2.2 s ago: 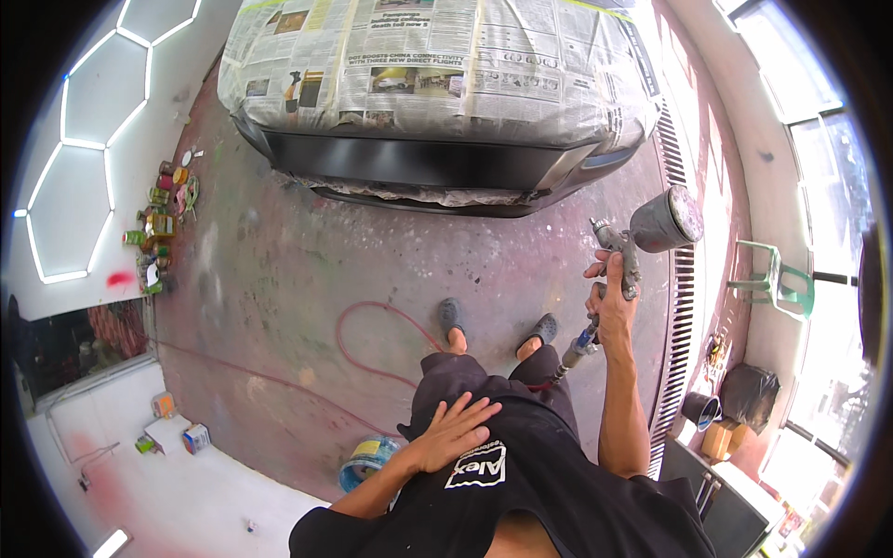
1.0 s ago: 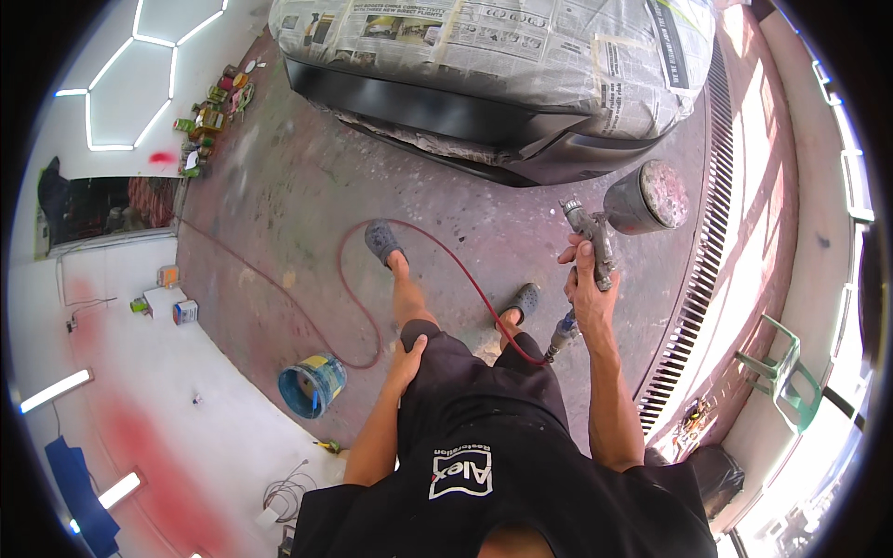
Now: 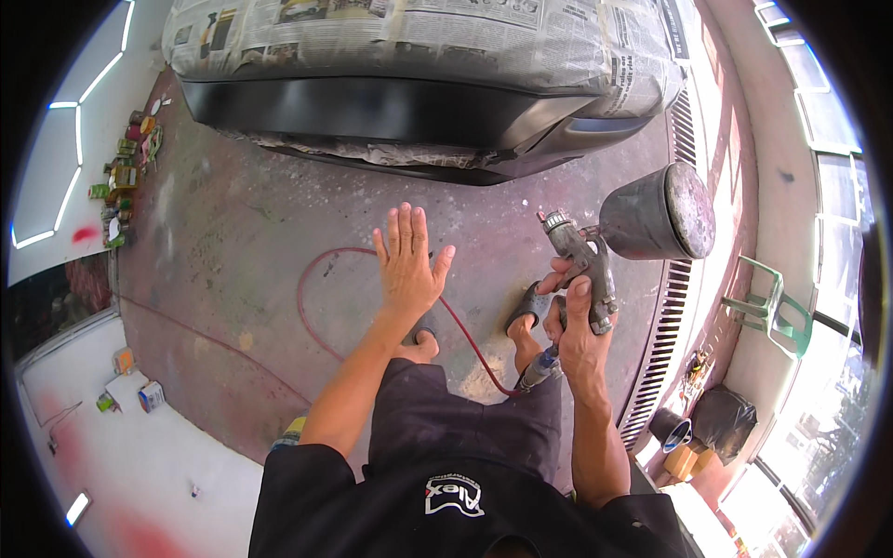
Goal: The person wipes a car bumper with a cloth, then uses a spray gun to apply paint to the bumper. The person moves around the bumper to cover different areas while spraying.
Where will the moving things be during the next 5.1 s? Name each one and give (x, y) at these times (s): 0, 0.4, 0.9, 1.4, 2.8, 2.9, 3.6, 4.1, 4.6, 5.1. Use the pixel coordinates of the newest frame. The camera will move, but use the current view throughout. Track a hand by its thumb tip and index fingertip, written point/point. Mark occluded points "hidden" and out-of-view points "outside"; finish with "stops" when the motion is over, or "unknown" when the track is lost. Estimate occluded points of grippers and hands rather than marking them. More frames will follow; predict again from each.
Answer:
gray metal spray gun with paint cup and red air hose: (600, 248) (599, 221) (606, 226) (569, 238) (600, 244) (599, 245) (598, 244) (605, 259) (631, 262) (611, 263)
left hand: (450, 253)/(419, 212) (522, 233)/(510, 187) (541, 219)/(542, 182) (385, 162)/(404, 130) (553, 287)/(560, 283) (553, 287)/(559, 284) (552, 291)/(559, 282) (481, 284)/(486, 274) (414, 303)/(415, 282) (409, 303)/(411, 284)
right hand: (579, 274)/(554, 261) (583, 243)/(568, 226) (601, 237)/(584, 220) (560, 253)/(545, 236) (587, 267)/(571, 248) (587, 268)/(570, 248) (581, 269)/(565, 248) (598, 273)/(579, 253) (628, 276)/(602, 252) (615, 278)/(582, 255)

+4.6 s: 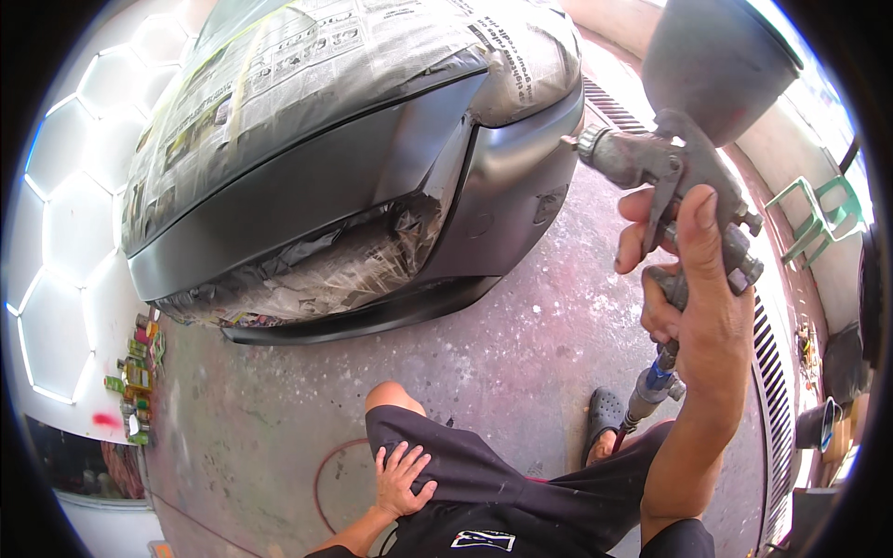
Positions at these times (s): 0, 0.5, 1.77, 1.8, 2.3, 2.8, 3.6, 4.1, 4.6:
gray metal spray gun with paint cup and red air hose: (682, 153) (653, 185) (683, 162) (681, 162) (706, 166) (684, 164) (681, 151) (663, 169) (704, 159)
left hand: (436, 485)/(428, 458) (429, 488)/(424, 462) (471, 410)/(445, 369) (484, 382)/(452, 335) (474, 155)/(436, 95) (478, 375)/(468, 368) (431, 469)/(425, 448) stops
right hand: (701, 167)/(630, 209) (684, 187)/(598, 239) (702, 166)/(633, 207) (698, 167)/(630, 209) (728, 169)/(652, 208) (702, 169)/(629, 213) (687, 159)/(637, 202) (689, 179)/(623, 229) (710, 168)/(660, 208)

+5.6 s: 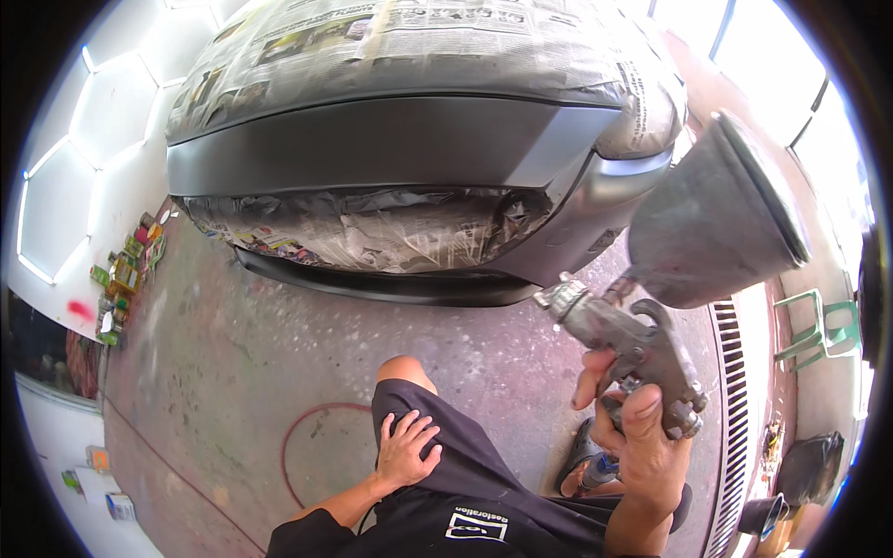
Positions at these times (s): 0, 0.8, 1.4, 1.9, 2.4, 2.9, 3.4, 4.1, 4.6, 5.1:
gray metal spray gun with paint cup and red air hose: (642, 324) (617, 288) (750, 298) (617, 204) (757, 218) (685, 111) (725, 121) (766, 168) (639, 121) (785, 219)
right hand: (649, 385)/(602, 347) (620, 354)/(575, 333) (757, 318)/(699, 328) (627, 221)/(556, 269) (769, 227)/(712, 270) (703, 110)/(642, 183) (749, 130)/(685, 176) (774, 169)/(726, 201) (679, 88)/(596, 203) (793, 230)/(735, 256)

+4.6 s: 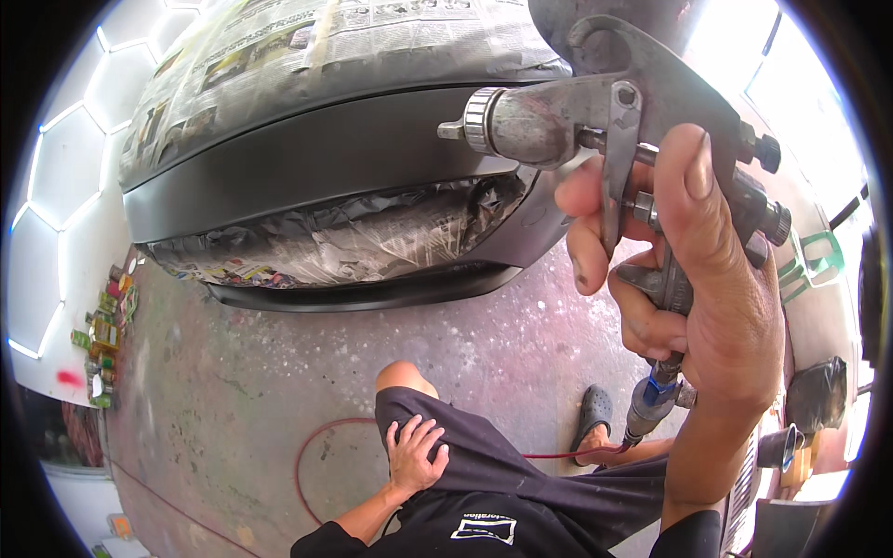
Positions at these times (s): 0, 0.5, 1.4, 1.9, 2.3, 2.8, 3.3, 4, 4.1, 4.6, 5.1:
gray metal spray gun with paint cup and red air hose: (631, 100) (763, 171) (691, 254) (680, 285) (644, 193) (330, 159) (509, 254) (280, 290) (360, 290) (615, 327) (710, 289)
right hand: (683, 71)/(586, 184) (774, 182)/(718, 212) (709, 301)/(651, 298) (697, 340)/(644, 319) (661, 230)/(605, 256) (313, 203)/(360, 239) (494, 313)/(488, 308) (246, 350)/(280, 339) (320, 358)/(348, 336) (586, 398)/(571, 367) (703, 321)/(670, 293)

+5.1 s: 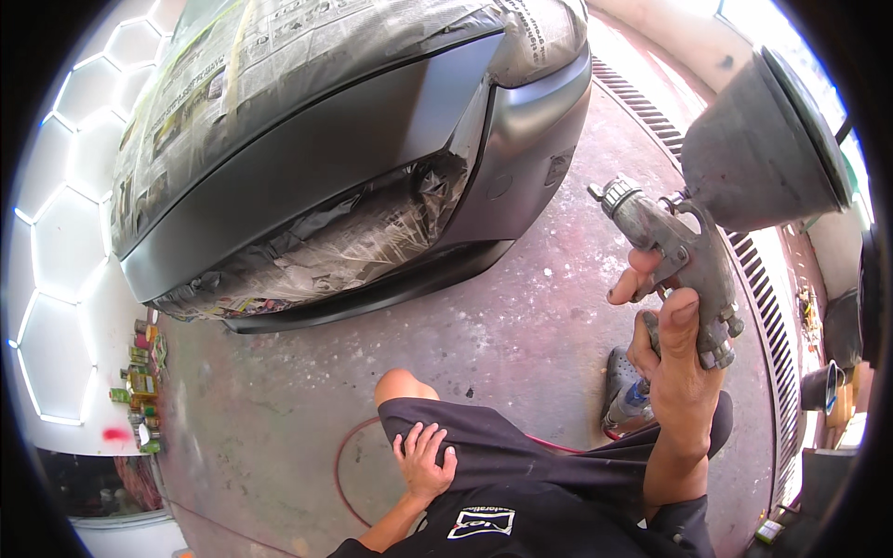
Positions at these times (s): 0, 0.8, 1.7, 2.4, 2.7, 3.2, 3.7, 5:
gray metal spray gun with paint cup and red air hose: (688, 240) (705, 225) (714, 249) (707, 241) (696, 240) (687, 246) (689, 241) (554, 309)
left hand: (450, 450)/(444, 434) (415, 397)/(389, 375) (536, 219)/(544, 163) (504, 255)/(523, 205) (497, 226)/(517, 177) (506, 241)/(523, 190) (483, 348)/(488, 308) (517, 305)/(500, 268)
right hand: (677, 288)/(639, 252) (697, 238)/(662, 242) (718, 235)/(686, 238) (701, 241)/(670, 257) (690, 243)/(655, 253) (683, 254)/(651, 263) (688, 251)/(652, 259) (543, 329)/(548, 343)

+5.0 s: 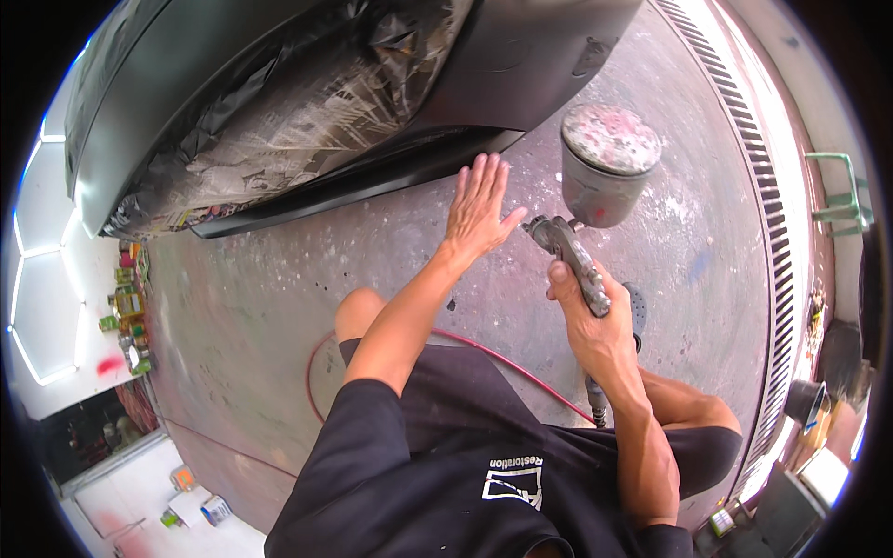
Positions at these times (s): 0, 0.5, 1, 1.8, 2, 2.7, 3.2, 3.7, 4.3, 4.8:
gray metal spray gun with paint cup and red air hose: (572, 237) (570, 240) (560, 240) (510, 256) (498, 250) (585, 253) (584, 253) (610, 281) (620, 271) (560, 244)
left hand: (522, 212)/(505, 164) (438, 194)/(425, 158) (491, 169)/(446, 146) (349, 187)/(316, 189) (472, 175)/(440, 148) (454, 179)/(412, 160) (460, 180)/(430, 159) (553, 389)/(528, 366) (541, 374)/(503, 351) (397, 554)/(369, 539)
right hand: (553, 265)/(555, 281) (551, 271)/(553, 280) (543, 272)/(545, 278) (500, 291)/(509, 290) (487, 291)/(501, 281) (573, 291)/(562, 274) (574, 283)/(562, 276) (593, 317)/(583, 311) (597, 304)/(586, 303) (523, 263)/(529, 290)

